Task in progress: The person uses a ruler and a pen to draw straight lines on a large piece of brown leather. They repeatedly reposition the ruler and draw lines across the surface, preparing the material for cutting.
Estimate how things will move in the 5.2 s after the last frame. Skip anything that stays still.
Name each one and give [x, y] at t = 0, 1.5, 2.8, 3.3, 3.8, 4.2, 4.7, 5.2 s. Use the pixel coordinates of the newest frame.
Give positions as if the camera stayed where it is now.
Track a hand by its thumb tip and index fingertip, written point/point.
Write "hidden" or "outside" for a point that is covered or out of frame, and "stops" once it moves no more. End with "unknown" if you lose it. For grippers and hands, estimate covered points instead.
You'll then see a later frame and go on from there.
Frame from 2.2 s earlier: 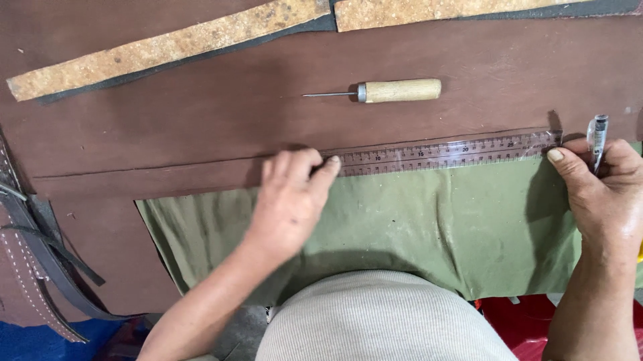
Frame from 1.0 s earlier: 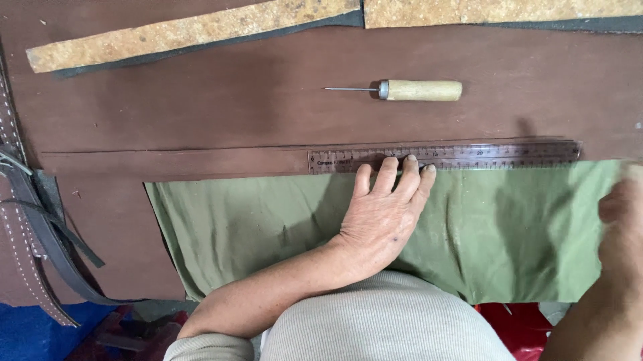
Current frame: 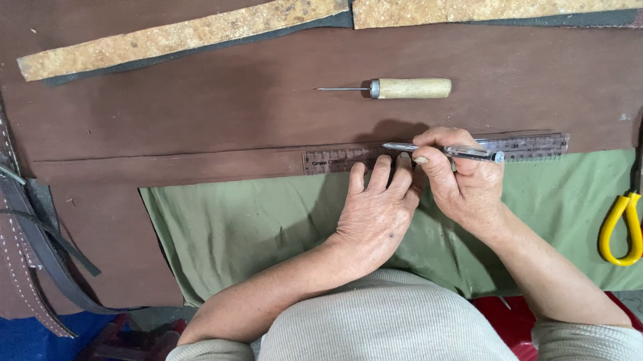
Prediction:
clear plastic ruler: [435, 154] [432, 156] [434, 154] [435, 153] [438, 154] [442, 153] [442, 179] [436, 189]
clear ballpoint pen: [445, 151] [537, 142] outside [611, 183] [603, 178] [582, 164] [589, 173] [588, 170]
left hand: [402, 202]/[413, 175] [411, 204]/[423, 167] [411, 205]/[426, 166] [397, 179]/[424, 169] [415, 180]/[423, 157] [414, 166]/[424, 158] [427, 187]/[432, 191] [418, 198]/[421, 198]
right hand: [418, 147]/[418, 139] [503, 133]/[505, 134] outside [612, 162]/[586, 183] [587, 154]/[592, 159] [553, 159]/[566, 155] [562, 158]/[569, 158] [566, 150]/[571, 162]

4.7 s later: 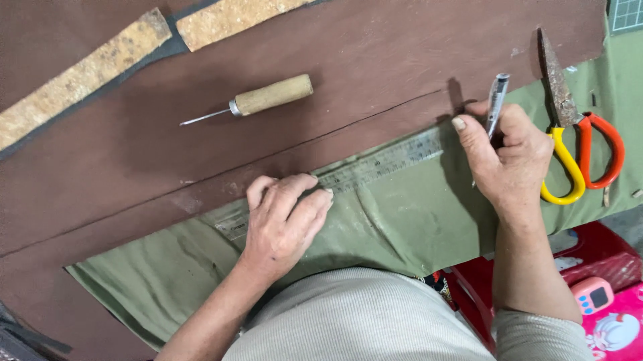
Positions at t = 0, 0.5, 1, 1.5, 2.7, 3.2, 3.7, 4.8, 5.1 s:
clear plastic ruler: [342, 176] [346, 185] [349, 182] [351, 182] [329, 156] [330, 156] [328, 157] [333, 152] [335, 153]
clear ballpoint pen: [491, 125] [493, 120] [503, 115] [513, 120] [490, 102] [491, 102] [489, 101] [504, 86] [468, 125]
left hand: [325, 191]/[325, 197] [323, 203]/[322, 204] [317, 204]/[316, 206] [310, 206]/[311, 209] [314, 171]/[309, 170] [314, 173]/[309, 166] [314, 171]/[309, 168] [336, 194]/[351, 152] [334, 196]/[350, 151]
right hand: [462, 116]/[470, 114] [468, 105]/[475, 116] [479, 97]/[491, 110] [487, 103]/[495, 116] [455, 108]/[464, 111] [455, 107]/[464, 111] [452, 108]/[463, 109] [484, 96]/[498, 118] [455, 117]/[443, 115]

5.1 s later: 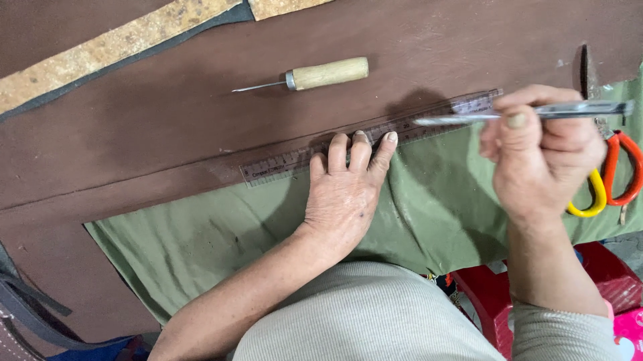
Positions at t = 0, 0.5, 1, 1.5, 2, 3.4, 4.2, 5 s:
clear plastic ruler: [374, 137] [371, 143] [364, 142] [343, 144] [344, 149] [344, 141] [369, 135] [367, 138]
clear ballpoint pen: [524, 113] [463, 114] [477, 95] [469, 98] [469, 100] [487, 96] [484, 96] [489, 100]
left hand: [365, 181]/[391, 137] [369, 176]/[389, 137] [351, 189]/[364, 160] [285, 177]/[272, 160] [278, 184]/[259, 166] [266, 152]/[257, 151] [365, 163]/[380, 128] [340, 167]/[378, 128]
right hand: [515, 104]/[498, 104] [447, 107]/[448, 114] [487, 80]/[467, 93] [490, 81]/[473, 93] [496, 82]/[477, 99] [495, 80]/[474, 96] [490, 82]/[474, 93] [478, 88]/[469, 109]

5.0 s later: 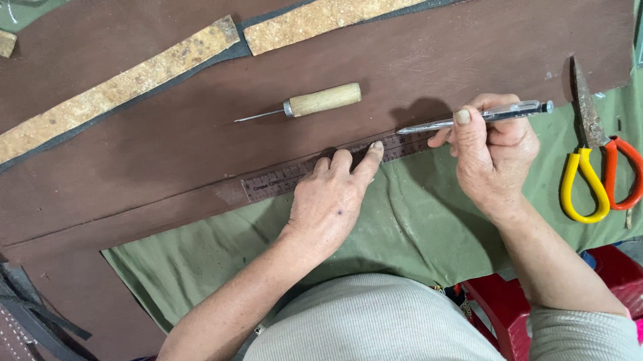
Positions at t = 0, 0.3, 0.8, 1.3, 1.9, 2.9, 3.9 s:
clear plastic ruler: [364, 156] [365, 159] [370, 157] [377, 155] [374, 155] [371, 170] [352, 216]
clear ballpoint pen: [476, 118] [477, 118] [512, 106] [550, 89] [571, 79] [503, 148] [491, 196]
left hand: [339, 186]/[374, 146] [350, 180]/[374, 147] [366, 177]/[375, 147] [368, 179]/[375, 147] [367, 179]/[376, 146] [322, 192]/[318, 171] unknown
right hand: [465, 109]/[458, 127] [460, 111]/[461, 124] [492, 95]/[487, 111] [529, 74]/[531, 88] [551, 61]/[546, 88] [483, 160]/[500, 120] [462, 215]/[472, 219]

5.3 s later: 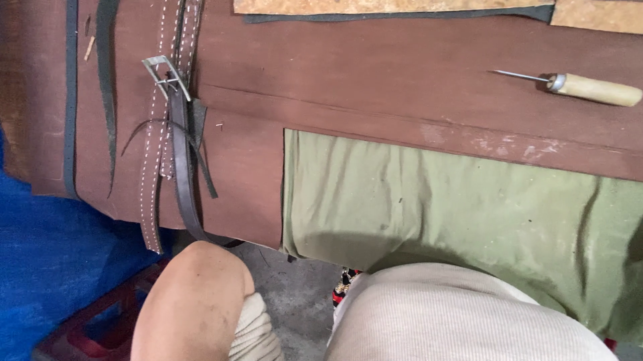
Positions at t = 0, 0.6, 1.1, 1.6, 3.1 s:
clear ballpoint pen: hidden hidden outside outside [510, 192]
long brown leather strip: [477, 141] [477, 141] [477, 141] [448, 121] outside

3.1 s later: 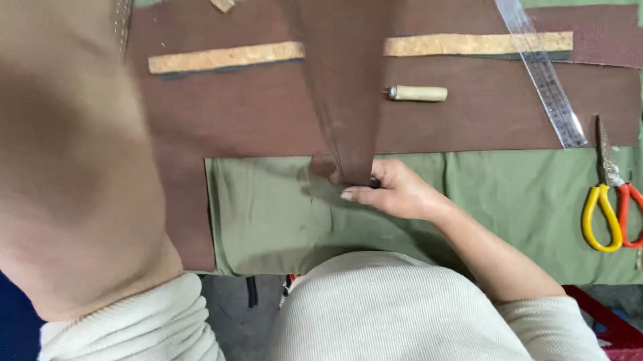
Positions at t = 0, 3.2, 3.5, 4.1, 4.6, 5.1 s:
clear plastic ruler: [540, 68] [399, 116] [280, 154] [287, 147] [284, 140] [283, 139]
clear ballpoint pen: [374, 183] [448, 166] [406, 188] [394, 195] [391, 190] [390, 186]
long brown leather strip: [344, 45] [407, 170] stops
left hand: outside/[267, 31] [164, 106]/[185, 97] [196, 127]/[202, 120] [221, 131]/[216, 124] [226, 130]/[218, 118] [228, 130]/[220, 118]
right hand: [346, 200]/[342, 186] [459, 177]/[458, 170] [389, 198]/[385, 186] [393, 200]/[381, 165] [384, 189]/[378, 161] [381, 186]/[374, 159]

